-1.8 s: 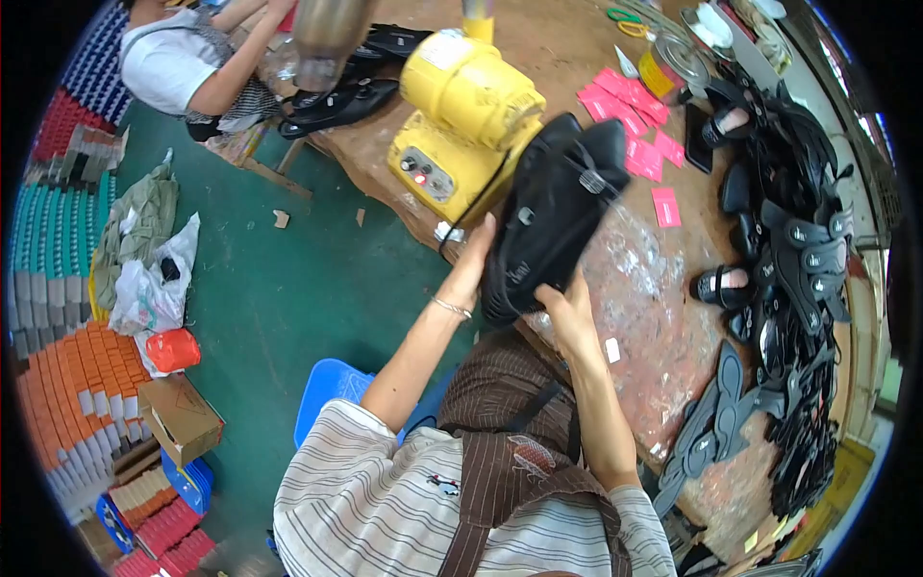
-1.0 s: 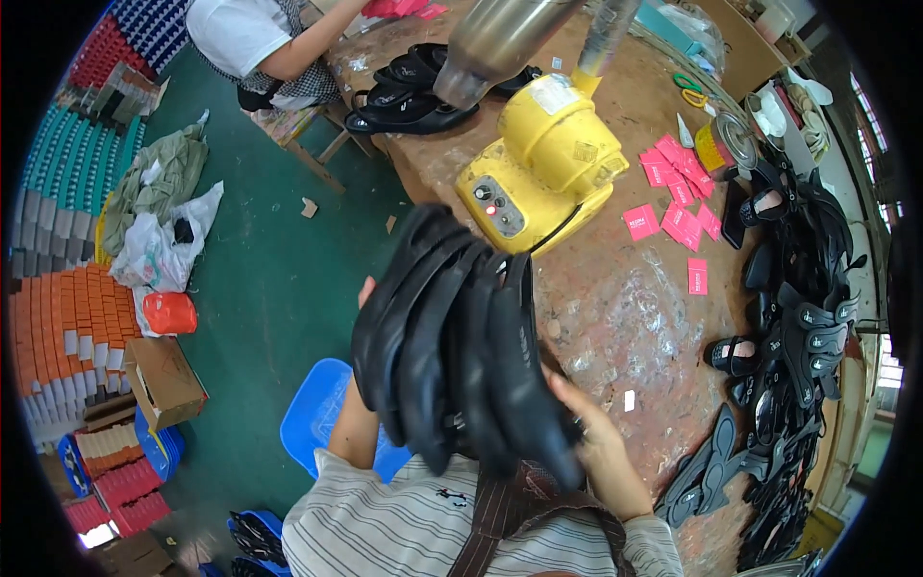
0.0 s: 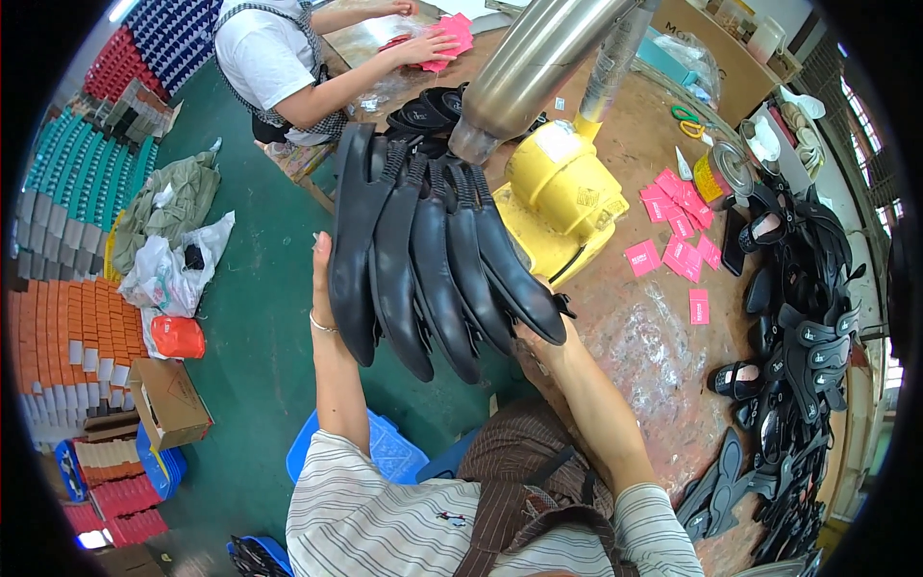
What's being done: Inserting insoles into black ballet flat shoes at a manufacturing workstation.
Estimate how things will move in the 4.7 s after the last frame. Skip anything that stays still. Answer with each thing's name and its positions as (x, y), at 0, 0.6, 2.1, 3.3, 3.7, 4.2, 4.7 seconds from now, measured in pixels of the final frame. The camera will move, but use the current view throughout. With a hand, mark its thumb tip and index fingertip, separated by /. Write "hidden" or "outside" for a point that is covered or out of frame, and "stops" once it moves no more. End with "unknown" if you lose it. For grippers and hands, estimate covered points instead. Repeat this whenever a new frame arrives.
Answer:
stack of black ballet flats: (433, 260) (418, 310) (341, 311) (599, 116) stops
bunch of dark gray insoles: (717, 490) (717, 490) (717, 490) (706, 504) (694, 487) (692, 482) (704, 482)
left hand: (313, 231)/(372, 213) (337, 310)/(356, 275) (430, 244)/(452, 237) (646, 353)/(649, 307) (627, 413)/(654, 391) (660, 443)/(674, 407) (673, 473)/(692, 435)
right hand: (497, 274)/(488, 263) (471, 338)/(458, 285) (677, 432)/(690, 420) (684, 533)/(685, 532) (661, 510)/(667, 514) (672, 506)/(685, 503) (674, 503)/(678, 510)

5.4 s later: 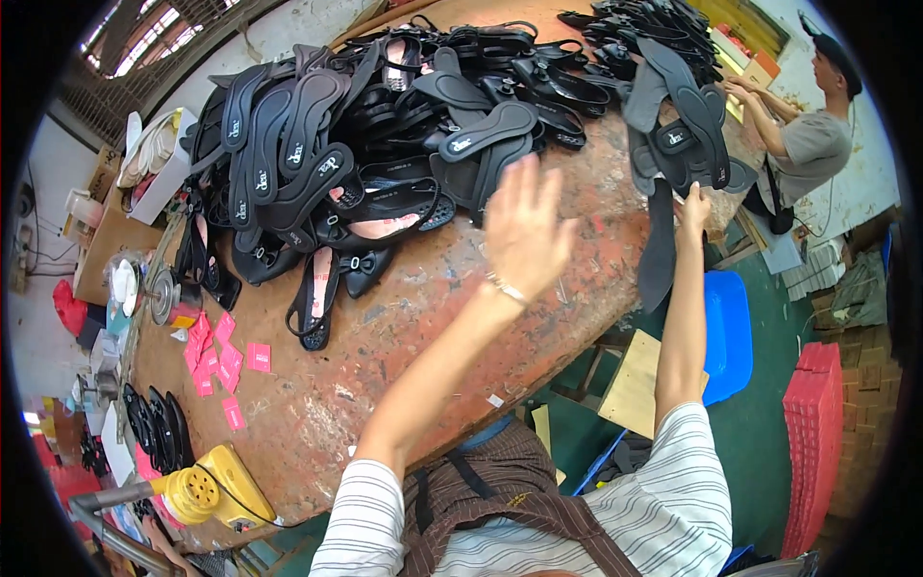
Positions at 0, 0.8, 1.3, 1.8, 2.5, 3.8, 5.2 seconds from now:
bunch of dark gray insoles: (678, 144) (660, 158) stops
black ballet flat with bow: (378, 224) (367, 397) (387, 421) (380, 441) (382, 441) (386, 391) (383, 393)
black insole: hidden (498, 276) (483, 415) (391, 434) (398, 427) (395, 402) (398, 404)
left hand: (564, 222)/(544, 168) (352, 460)/(350, 447) (367, 464)/(338, 423) (355, 470)/(330, 459) (338, 458)/(335, 456) (433, 468)/(428, 452) (428, 449)/(409, 437)
right hand: (694, 184)/(696, 190) (505, 275)/(519, 243) (490, 373)/(480, 367) (374, 461)/(354, 455) (380, 469)/(360, 469) (390, 411)/(374, 392) (372, 401)/(373, 393)

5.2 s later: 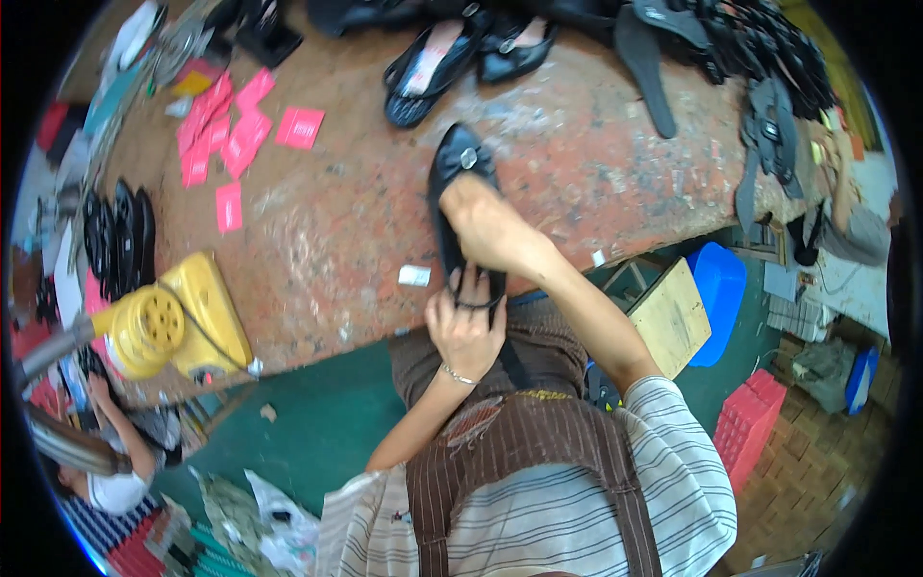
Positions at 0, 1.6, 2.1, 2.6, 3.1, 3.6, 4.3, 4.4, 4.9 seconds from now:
black ballet flat with bow: (466, 209) (299, 289) stops
black ballet flat with bow: (430, 69) (451, 272) (450, 276) (439, 253) (451, 219) (445, 212) (445, 226) (446, 230) (277, 269)
black insole: (469, 231) (300, 307) (300, 307) (300, 307) (300, 307) (300, 307) (300, 307) (300, 307) hidden
black insole: hidden (461, 268) (454, 269) (437, 253) (460, 245) (448, 235) (453, 257) (451, 250) (286, 290)
left hand: (499, 295)/(483, 273) (382, 314)/(349, 292) (368, 288)/(364, 287) (390, 298)/(388, 308) (496, 325)/(482, 294) (486, 321)/(479, 292) (477, 323)/(462, 315) (434, 301)/(419, 314) (260, 304)/(255, 311)
right hand: (451, 216)/(451, 206) (435, 300)/(412, 286) (415, 305)/(388, 295) (445, 241)/(440, 208) (476, 292)/(449, 268) (442, 230)/(441, 196) (440, 222)/(447, 213) (465, 185)/(468, 173) (551, 51)/(543, 25)

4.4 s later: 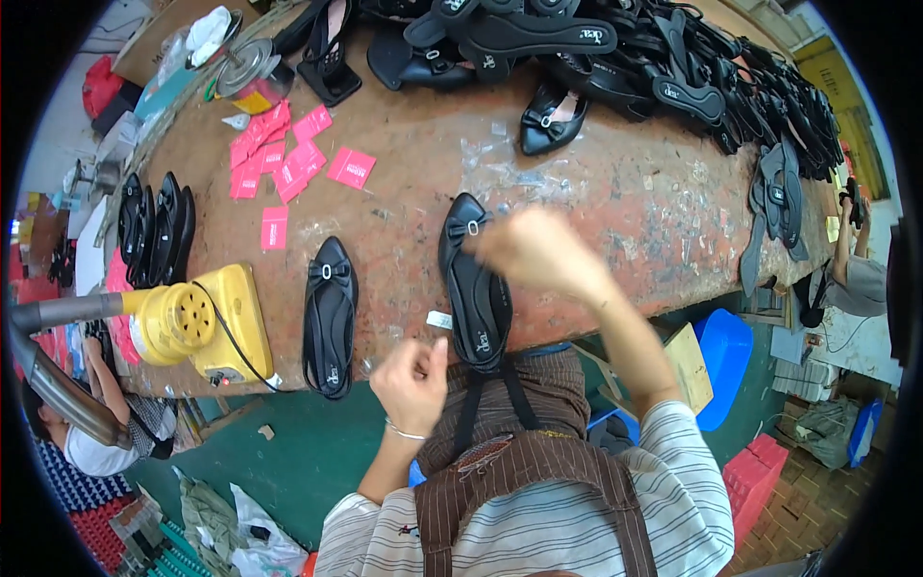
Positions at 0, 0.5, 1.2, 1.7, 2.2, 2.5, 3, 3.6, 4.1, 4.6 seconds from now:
black ballet flat with bow: (475, 281) (316, 293) (332, 316) stops
black ballet flat with bow: (552, 118) (552, 118) (568, 120) (488, 321) (480, 323) (476, 323) (480, 321) (495, 263) stops
black insole: (477, 300) (322, 314) (327, 324) (331, 332) stops
black insole: hidden (520, 107) (694, 268) (609, 278) (492, 318) (487, 317) (484, 315) (499, 304) (494, 276) (495, 278)
left hand: (457, 344)/(442, 354) (294, 322)/(288, 328) (538, 150)/(573, 115) (523, 346)/(510, 304) (414, 335)/(395, 312) (416, 323)/(401, 309) (405, 311)/(403, 314) (516, 369)/(511, 344) (512, 367)/(508, 345) (510, 364)/(508, 347)
right hand: (496, 243)/(499, 233) (581, 127)/(576, 103) (716, 309)/(707, 275) (615, 304)/(609, 256) (450, 337)/(436, 321) (449, 335)/(433, 319) (478, 339)/(461, 320) (513, 334)/(503, 314) (490, 300)/(476, 256) (483, 276)/(480, 247)

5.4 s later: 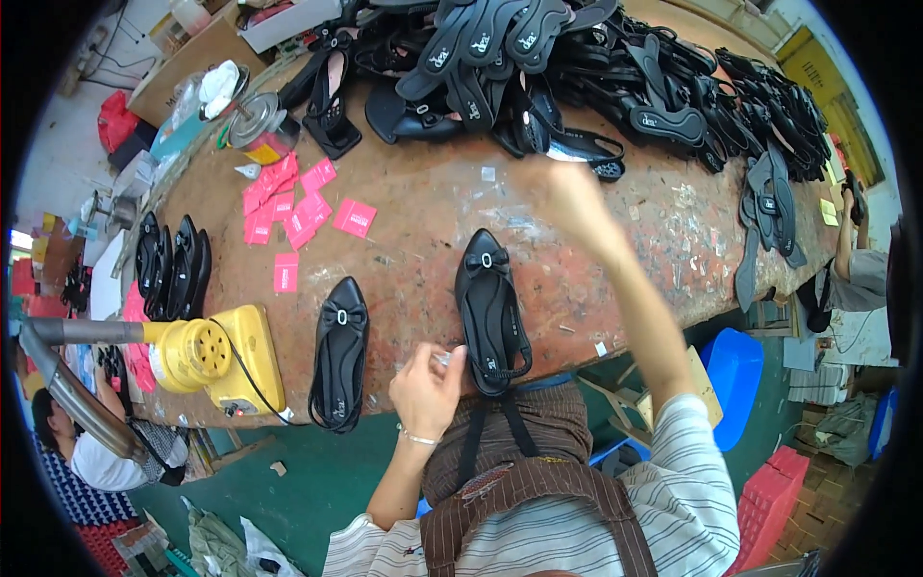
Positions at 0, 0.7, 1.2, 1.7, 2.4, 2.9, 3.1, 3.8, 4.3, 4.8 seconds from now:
black ballet flat with bow: (492, 310) (334, 348) stops
black ballet flat with bow: (522, 115) (522, 115) (496, 343) (500, 343) (504, 343) (515, 309) (514, 305) (516, 299) (514, 297) (510, 294)
black insole: (493, 327) (334, 366) stops
black insole: hidden (573, 125) (524, 320) (512, 340) (513, 339) (516, 306) (514, 328) (517, 316) stops
left hand: (466, 353)/(447, 368) (302, 376)/(296, 364) (473, 383)/(433, 326) (436, 366)/(410, 339) (431, 340)/(430, 338) (489, 378)/(479, 386) (528, 398)/(516, 375) (524, 394)/(516, 378) (521, 387)/(516, 364) (518, 386)/(516, 349)
right hand: (530, 204)/(513, 188) (564, 116)/(576, 87) (514, 315)/(503, 285) (478, 359)/(466, 346) (480, 368)/(456, 356) (520, 258)/(546, 224) (531, 331)/(527, 324) (510, 316)/(513, 278) (512, 300)/(511, 263) (502, 287)/(504, 281)

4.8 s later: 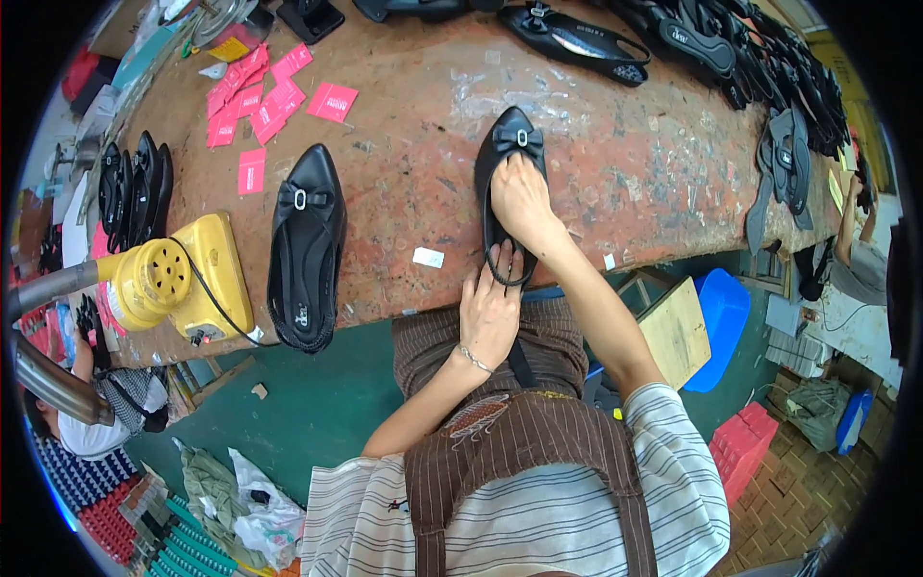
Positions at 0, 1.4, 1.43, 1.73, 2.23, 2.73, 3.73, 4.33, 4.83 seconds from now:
black ballet flat with bow: hidden hidden hidden (334, 240) (291, 272) (274, 280) stops
black ballet flat with bow: hidden hidden hidden (323, 258) (273, 273) (253, 278) stops
black ballet flat with bow: (307, 245) hidden hidden hidden (252, 271) (234, 273) stops
black ballet flat with bow: (511, 190) (308, 254) (301, 250) (291, 239) (230, 256) (204, 266) stops
black ballet flat with bow: (577, 43) (577, 43) (577, 43) (577, 43) (577, 43) (577, 43) (472, 252) (478, 249) (479, 202)
black insole: (511, 213) (306, 275) (301, 273) (293, 262) (238, 275) (211, 280) stops
black insole: hidden outside outside (603, 155) (575, 168) (620, 153) (482, 247) (485, 244) (481, 211)
left hand: (514, 296)/(515, 253) (272, 289)/(271, 291) (267, 291)/(266, 292) (270, 285)/(261, 268) (259, 307)/(249, 301) (386, 271)/(309, 252) (408, 272)/(385, 263) (387, 257)/(388, 268) (484, 298)/(472, 305)
right hand: (501, 183)/(503, 176) outside outside (589, 164)/(598, 131) (572, 183)/(581, 142) (630, 170)/(620, 150) (445, 277)/(429, 261) (460, 281)/(426, 265) (493, 171)/(511, 124)

